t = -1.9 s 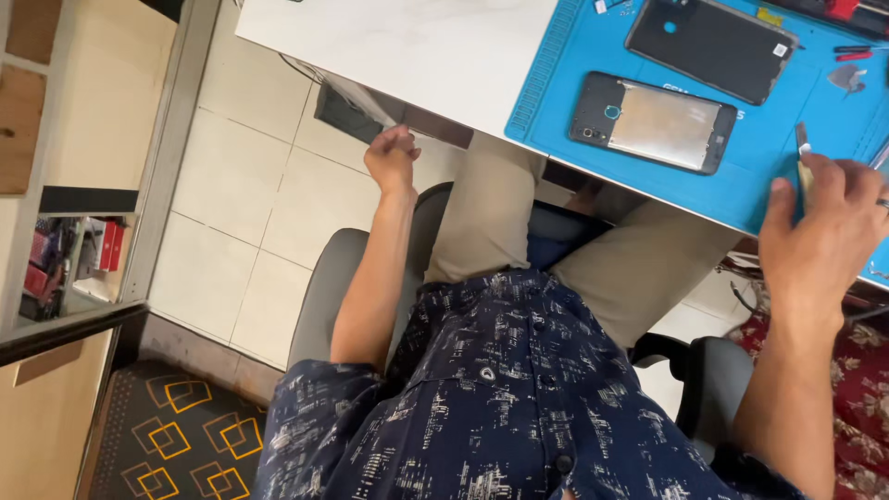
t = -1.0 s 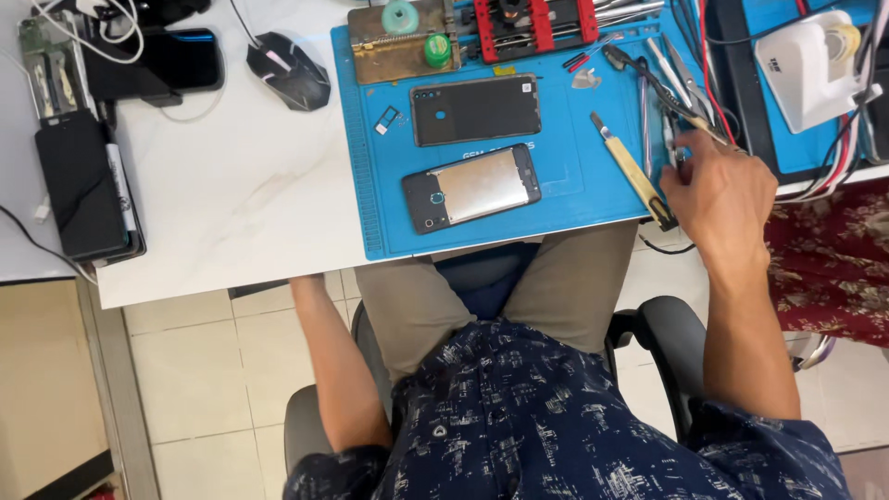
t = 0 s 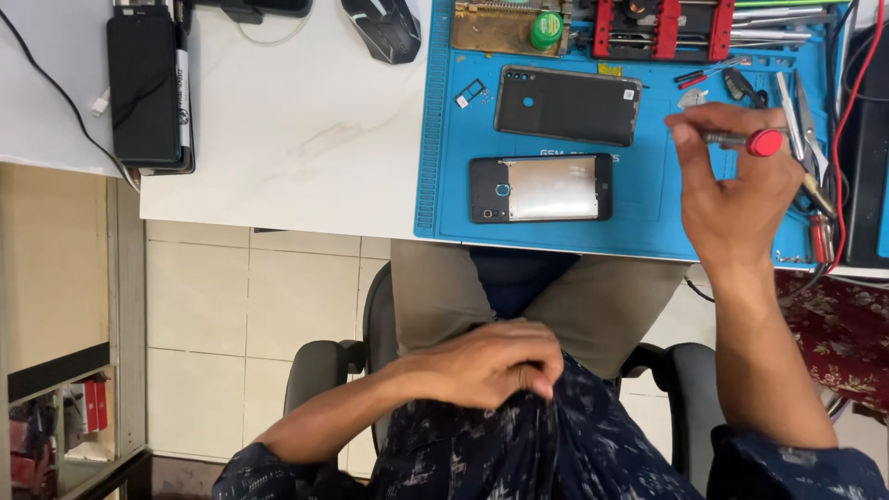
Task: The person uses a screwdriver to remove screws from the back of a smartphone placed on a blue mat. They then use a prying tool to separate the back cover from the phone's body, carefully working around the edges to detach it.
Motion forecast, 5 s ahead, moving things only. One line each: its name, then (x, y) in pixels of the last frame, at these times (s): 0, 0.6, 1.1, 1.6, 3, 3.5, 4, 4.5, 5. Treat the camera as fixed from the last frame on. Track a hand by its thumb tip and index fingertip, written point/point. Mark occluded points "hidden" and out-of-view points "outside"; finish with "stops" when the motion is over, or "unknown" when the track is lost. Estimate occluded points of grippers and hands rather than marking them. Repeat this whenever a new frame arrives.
smartphone with exposed silver battery: (540, 189) (540, 189) (540, 189) (554, 196) (573, 202) (568, 203) (561, 202) (570, 201) (571, 201)
silver screwdriver with red cap: (731, 140) (527, 21) (514, 44) (626, 111) (627, 147) (617, 150) hidden hidden hidden
left hand: (553, 383)/(541, 388) (591, 290)/(588, 226) (585, 277)/(586, 229) (514, 225)/(499, 155) (549, 207)/(537, 183) (520, 186)/(521, 155) (525, 188)/(524, 165) (531, 192)/(526, 173) (531, 192)/(526, 173)
right hand: (683, 119)/(694, 112) (514, 13)/outside (507, 28)/(510, 14) (609, 102)/(677, 51) (615, 139)/(668, 102) (604, 142)/(657, 103) (557, 164)/(556, 121) (571, 157)/(533, 102) (558, 151)/(533, 113)

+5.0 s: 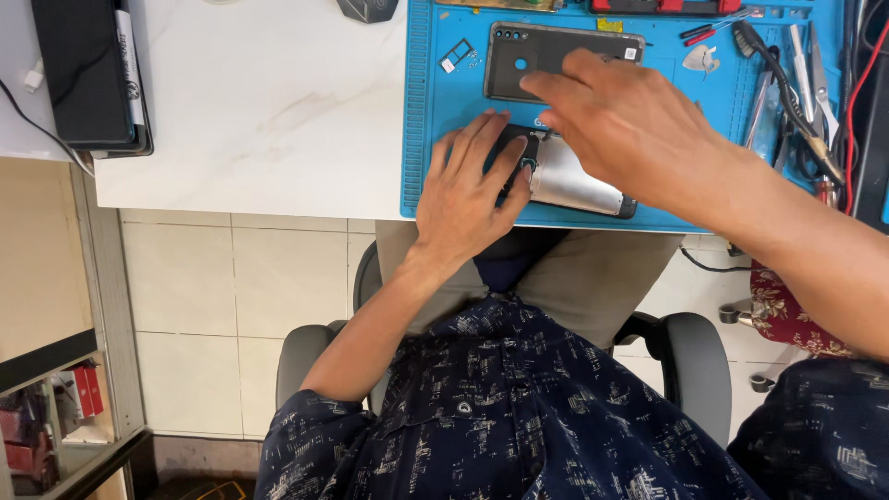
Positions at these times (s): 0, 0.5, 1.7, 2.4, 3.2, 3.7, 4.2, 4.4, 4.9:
smartphone with exposed silver battery: (567, 172) (563, 173) (565, 111) (559, 117) (556, 115) (545, 109) (561, 105) (560, 105) (556, 122)
silver screwdriver with red cap: hidden (560, 116) (633, 109) (616, 120) (613, 118) (598, 104) (698, 48) (697, 46) (684, 143)
left hand: (525, 164)/(519, 143) (520, 208)/(521, 118) (511, 72)/(468, 77) (510, 76)/(466, 87) (508, 74)/(457, 94) (492, 80)/(453, 101) (493, 76)/(455, 100) (494, 76)/(456, 101) (492, 141)/(447, 90)
right hand: (554, 118)/(526, 75) (550, 130)/(516, 58) (592, 93)/(571, 67) (600, 92)/(556, 77) (624, 80)/(553, 78) (598, 75)/(538, 68) (640, 84)/(633, 65) (638, 81)/(633, 64) (628, 131)/(629, 118)

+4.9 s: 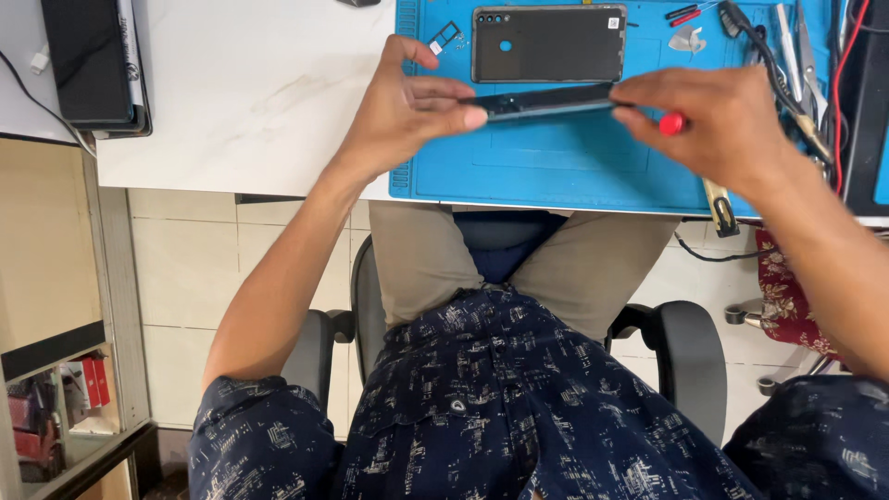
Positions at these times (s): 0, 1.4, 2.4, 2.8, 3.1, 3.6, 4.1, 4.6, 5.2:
smartphone with exposed silver battery: (545, 103) (541, 138) stops
silver screwdriver with red cap: (672, 124) (500, 11) (596, 105) (594, 143) (607, 157) (603, 165) (590, 148) (598, 130) (595, 139)
small metal screwdriver bit: hidden hidden hidden (512, 167) (530, 171) (520, 180) hidden hidden (372, 68)
left hand: (478, 118)/(436, 70) (583, 271)/(587, 192) (502, 160)/(497, 141) (495, 173)/(499, 170) (498, 177)/(505, 170) (506, 184)/(511, 178) (495, 174)/(513, 174) (361, 117)/(372, 116) (358, 71)/(363, 70)
right hand: (617, 113)/(618, 100) outside (592, 85)/(638, 26) (593, 124)/(631, 80) (615, 139)/(656, 99) (601, 155)/(648, 113) (589, 128)/(633, 95) (604, 102)/(637, 88) (603, 114)/(636, 100)

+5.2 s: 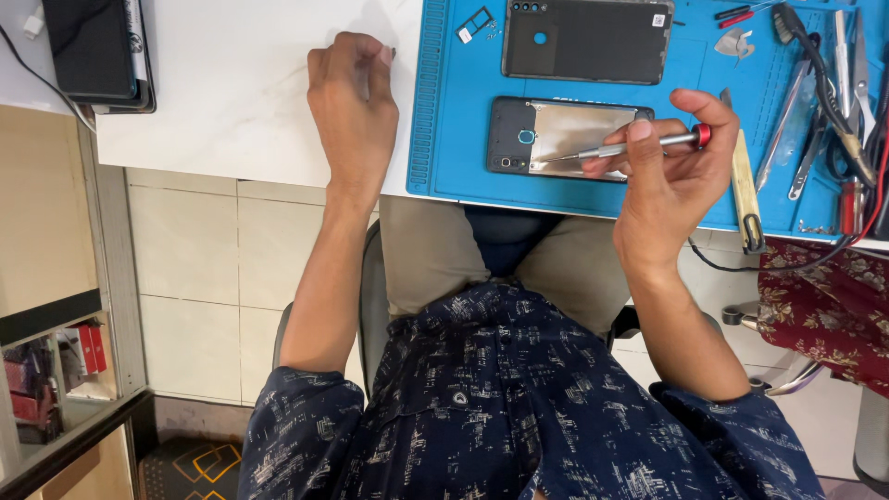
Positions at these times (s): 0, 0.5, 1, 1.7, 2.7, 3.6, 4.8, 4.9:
silver screwdriver with red cap: (629, 146) (631, 150) (635, 175) (609, 162) (562, 153) (539, 160) (550, 9) (548, 9)
left hand: (378, 55)/(384, 54) (383, 70)/(394, 65) (512, 155)/(526, 154) (512, 151)/(526, 152) (561, 269)/(567, 219) stops
right hand: (641, 121)/(679, 107) (647, 127)/(684, 113) (638, 158)/(698, 128) (597, 145)/(646, 116) (549, 164)/(544, 105) (539, 145)/(528, 107) outside outside

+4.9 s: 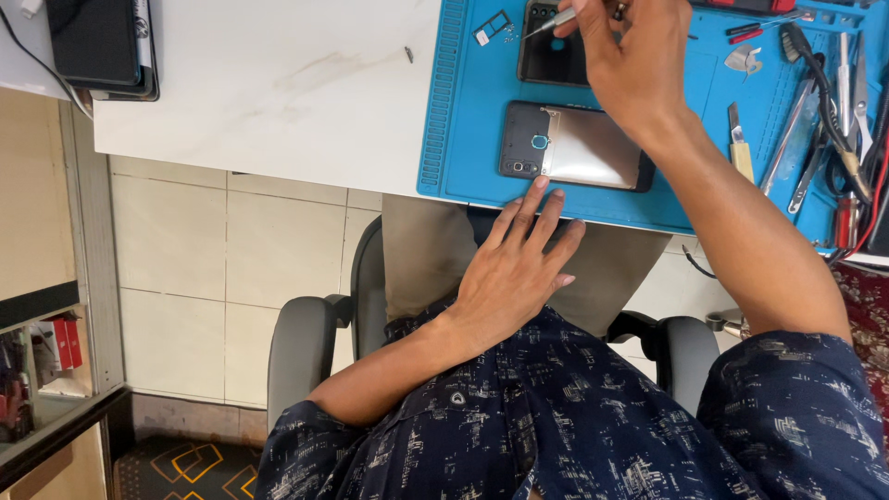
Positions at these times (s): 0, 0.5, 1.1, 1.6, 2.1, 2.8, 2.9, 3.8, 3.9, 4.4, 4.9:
silver screwdriver with red cap: (568, 15) (569, 10) (619, 109) (610, 110) (606, 110) (583, 122) (563, 135) (593, 87) (582, 33) (557, 13) (601, 42)
right hand: outside outside (611, 96)/(641, 32) (605, 93)/(636, 27) (597, 98)/(627, 29) (594, 135)/(559, 57) (568, 124)/(557, 78) (575, 104)/(561, 27) (578, 23)/(585, 5) outside (605, 36)/outside

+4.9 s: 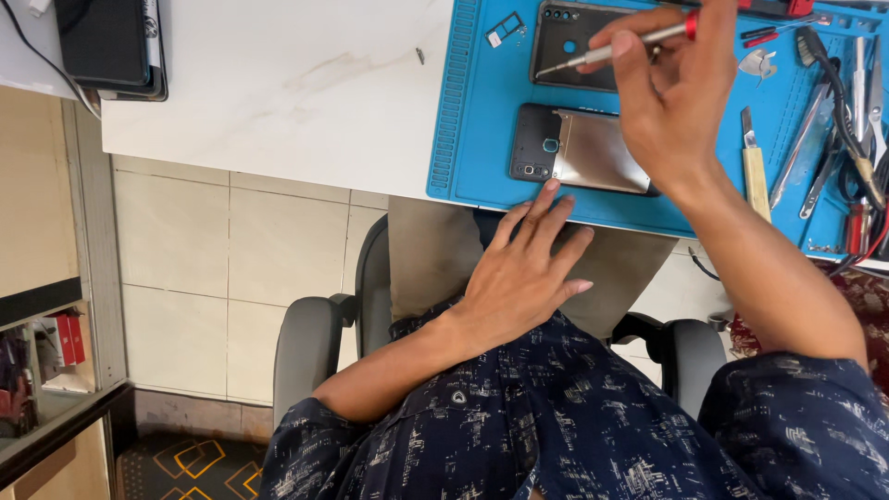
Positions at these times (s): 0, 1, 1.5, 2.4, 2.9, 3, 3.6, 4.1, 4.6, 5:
silver screwdriver with red cap: (618, 49) (635, 130) (630, 130) (601, 104) (600, 103) (601, 104) (600, 101) (603, 102) (595, 108) hidden
left hand: (588, 282)/(584, 231) (537, 156)/(537, 149) (532, 155)/(531, 151) (487, 155)/(492, 148) (480, 160)/(483, 156) (481, 160)/(484, 158) (484, 160)/(485, 158) stops
right hand: (622, 42)/outside (635, 114)/(678, 57) (629, 114)/(668, 62) (600, 90)/(635, 40) (599, 90)/(633, 40) (602, 90)/(636, 42) (603, 88)/(635, 42) (605, 87)/(638, 45) (596, 99)/(626, 53) (541, 121)/(532, 93)

